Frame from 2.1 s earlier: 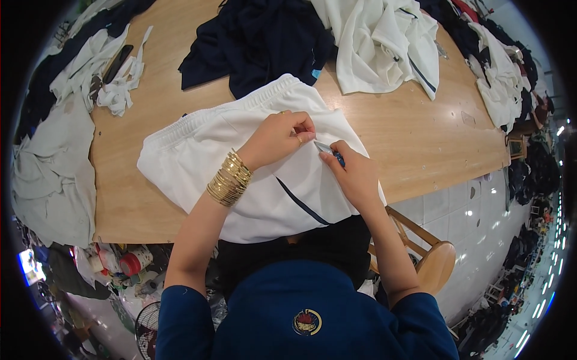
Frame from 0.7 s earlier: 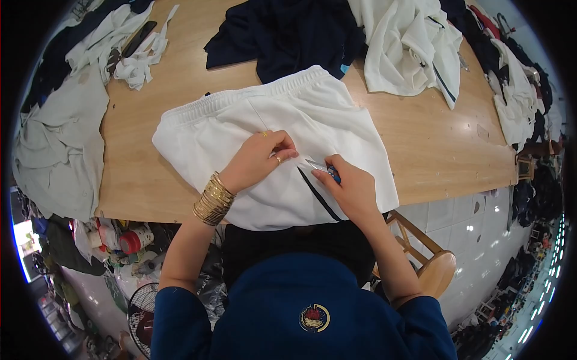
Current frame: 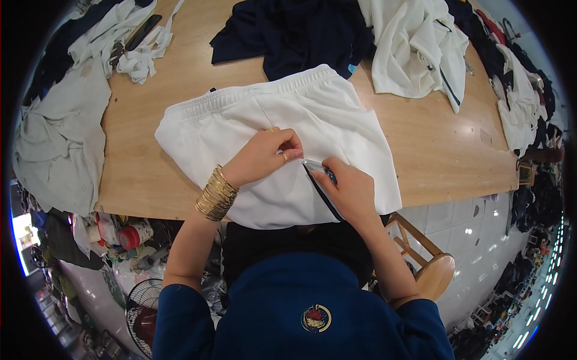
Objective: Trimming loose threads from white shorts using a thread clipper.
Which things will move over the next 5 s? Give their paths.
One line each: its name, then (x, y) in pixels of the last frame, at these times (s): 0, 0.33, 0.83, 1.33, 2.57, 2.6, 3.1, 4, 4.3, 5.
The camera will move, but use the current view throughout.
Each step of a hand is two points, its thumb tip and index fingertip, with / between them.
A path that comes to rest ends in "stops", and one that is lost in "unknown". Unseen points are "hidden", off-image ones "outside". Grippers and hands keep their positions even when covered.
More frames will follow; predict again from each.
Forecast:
white shorts with navy stripes: (278, 149) (278, 149) (276, 152) (288, 148) (289, 170) (289, 170) (290, 170) (276, 165) stops
blue-handled thread clipper: (322, 169) (320, 168) (372, 150) (354, 186) (341, 161) (341, 161) (332, 152) (366, 143) (344, 147) (337, 159)
left hand: (301, 155)/(295, 151) (302, 154)/(295, 151) (293, 110)/(293, 103) (276, 90)/(263, 95) (304, 140)/(296, 137) (303, 137)/(294, 135) (305, 129)/(291, 132) (147, 122)/(141, 113) (202, 125)/(200, 100) (244, 110)/(242, 107)
right hand: (316, 171)/(329, 169) (311, 170)/(326, 169) (355, 145)/(367, 135) (341, 182)/(337, 167) (326, 163)/(342, 158) (326, 163)/(342, 157) (319, 155)/(336, 154) (351, 142)/(355, 139) (326, 143)/(327, 131) (319, 158)/(316, 142)

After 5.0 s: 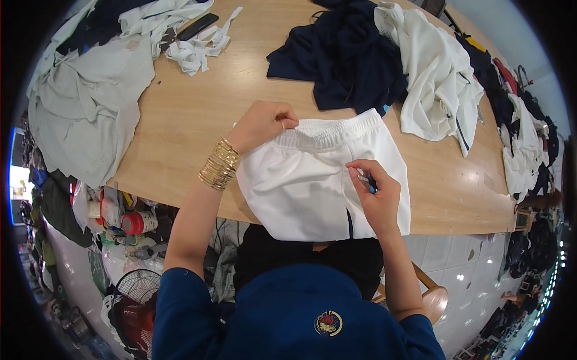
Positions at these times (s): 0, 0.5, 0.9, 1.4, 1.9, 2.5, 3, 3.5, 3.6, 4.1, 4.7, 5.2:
white shorts with navy stripes: (317, 178) (311, 179) (315, 179) (315, 178) (312, 182) (313, 183) (305, 183) (332, 189) (344, 192) (403, 184) (441, 185) (411, 177)
blue-handled thread clipper: (369, 181) (393, 180) (355, 183) (340, 165) (318, 170) (322, 168) (362, 174) (424, 163) (466, 157) (538, 181) hidden (561, 168)
left hand: (292, 126)/(290, 122) (241, 114)/(242, 108) (288, 127)/(285, 121) (277, 140)/(272, 139) (265, 141)/(276, 153) (239, 133)/(251, 141) (237, 129)/(238, 114) (282, 187)/(279, 169) (277, 182)/(279, 166) (281, 74)/(264, 81) outside/(205, 12) outside/(240, 3)
right hand: (354, 178)/(354, 164) (378, 173)/(379, 166) (341, 178)/(340, 169) (322, 170)/(337, 155) (307, 173)/(320, 168) (312, 168)/(327, 163) (344, 174)/(353, 161) (391, 168)/(398, 156) (434, 169)/(441, 159) (513, 184)/(518, 175) (548, 184)/(554, 164) (544, 170)/(548, 153)

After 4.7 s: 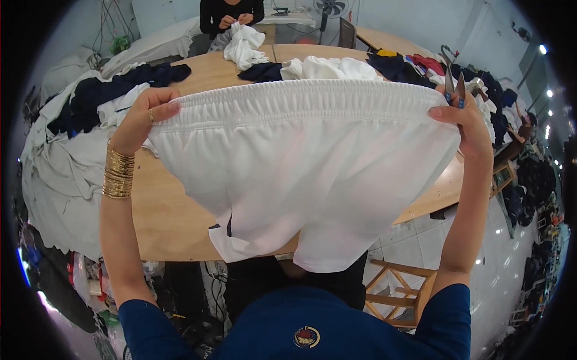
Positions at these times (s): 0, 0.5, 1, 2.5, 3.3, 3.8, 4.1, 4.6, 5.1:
white shorts with navy stripes: (305, 162) (293, 169) (303, 206) (275, 210) stops
blue-handled thread clipper: (455, 93) (446, 90) (384, 122) (272, 239) (272, 224) (262, 234) stops
left hand: (178, 104)/(169, 117) (188, 98)/(183, 112) (274, 188)/(278, 181) (229, 231)/(233, 235) (240, 238)/(240, 233) stops
right hand: (431, 111)/(434, 93) (429, 106)/(429, 91) (377, 124)/(381, 114) (257, 242)/(254, 234) (255, 231)/(258, 235) (255, 241)/(261, 231) (254, 239)/(261, 229) (254, 241)/(259, 230) (252, 240)/(253, 228)

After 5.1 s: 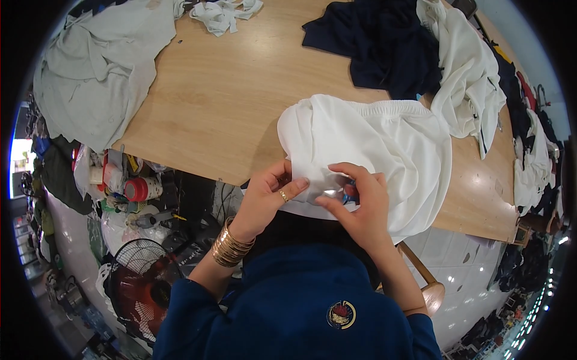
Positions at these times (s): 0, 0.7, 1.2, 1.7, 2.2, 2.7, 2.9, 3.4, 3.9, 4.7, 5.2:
white shorts with navy stripes: (362, 157) (359, 161) (380, 169) (389, 178) (391, 177) (390, 179) (390, 179) (342, 167) (350, 170) (378, 182) (380, 185)
blue-handled thread clipper: (341, 192) (350, 208) (382, 196) (386, 210) (401, 216) (390, 212) (390, 212) (440, 196) (448, 188) (412, 210) (396, 207)
left hand: (305, 180)/(306, 174) (287, 94)/(279, 89) (348, 139)/(334, 141) (368, 185)/(365, 149) (369, 193)/(368, 147) (372, 197)/(373, 147) (375, 197)/(375, 147) (239, 114)/(242, 94) (336, 122)/(333, 126) (376, 186)/(380, 141) (381, 195)/(388, 136)
right hand: (325, 192)/(334, 176) (342, 217)/(338, 208) (358, 191)/(363, 188) (360, 205)/(366, 207) (373, 222)/(392, 204) (379, 219)/(398, 208) (379, 218)/(396, 209) (427, 193)/(439, 186) (438, 177)/(438, 180) (394, 211)/(409, 201) (383, 214)/(404, 206)

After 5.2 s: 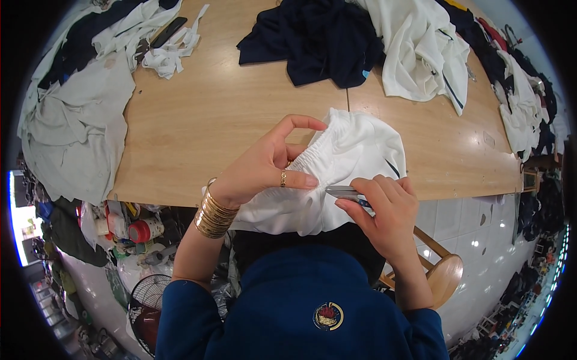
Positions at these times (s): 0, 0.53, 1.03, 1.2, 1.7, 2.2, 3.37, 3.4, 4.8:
white shorts with navy stripes: (329, 175) (329, 175) (335, 171) (335, 170) (339, 170) (340, 170) (332, 135) (332, 135) (279, 133)
blue-handled thread clipper: (349, 193) (347, 193) (351, 189) (355, 189) (359, 189) (357, 189) (473, 132) (468, 127) (400, 133)
left hand: (317, 186)/(321, 125) (320, 183)/(327, 126) (322, 177)/(312, 127) (323, 177)/(306, 129) (331, 181)/(303, 134) (331, 182)/(302, 136) (137, 88)/(132, 61) (141, 85)/(133, 60) (276, 183)/(270, 182)
right hand: (338, 203)/(357, 190) (338, 201)/(356, 189) (339, 198)/(358, 187) (344, 198)/(361, 187) (347, 196)/(365, 186) (346, 195)/(365, 187) (453, 123)/(454, 122) (452, 120)/(454, 118) (391, 132)/(392, 125)

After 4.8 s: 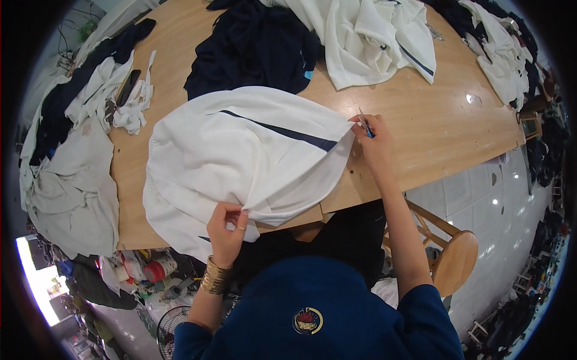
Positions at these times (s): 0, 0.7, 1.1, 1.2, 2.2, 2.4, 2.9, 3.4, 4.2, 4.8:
white shorts with navy stripes: (239, 162) (239, 170) (227, 171) (225, 170) (207, 179) stops
blue-handled thread clipper: (365, 125) (366, 122) (327, 171) (313, 185) (294, 188) (296, 194) (292, 199) (298, 209) (302, 208) (307, 204)
left hand: (246, 210)/(241, 211) (211, 192)/(212, 197) (221, 190)/(223, 191) (221, 188)/(225, 189) (258, 193)/(261, 199) (259, 194)/(262, 195) (259, 197)/(264, 196) (261, 201)/(263, 199) (263, 200)/(258, 183) (262, 203)/(256, 182)
right hand: (354, 127)/(354, 120) (347, 124)/(345, 123) (322, 165)/(316, 152) (301, 186)/(293, 172) (284, 197)/(284, 170) (291, 202)/(285, 174) (290, 205)/(283, 180) (290, 222)/(282, 191) (291, 219)/(303, 202) (291, 216)/(302, 198)

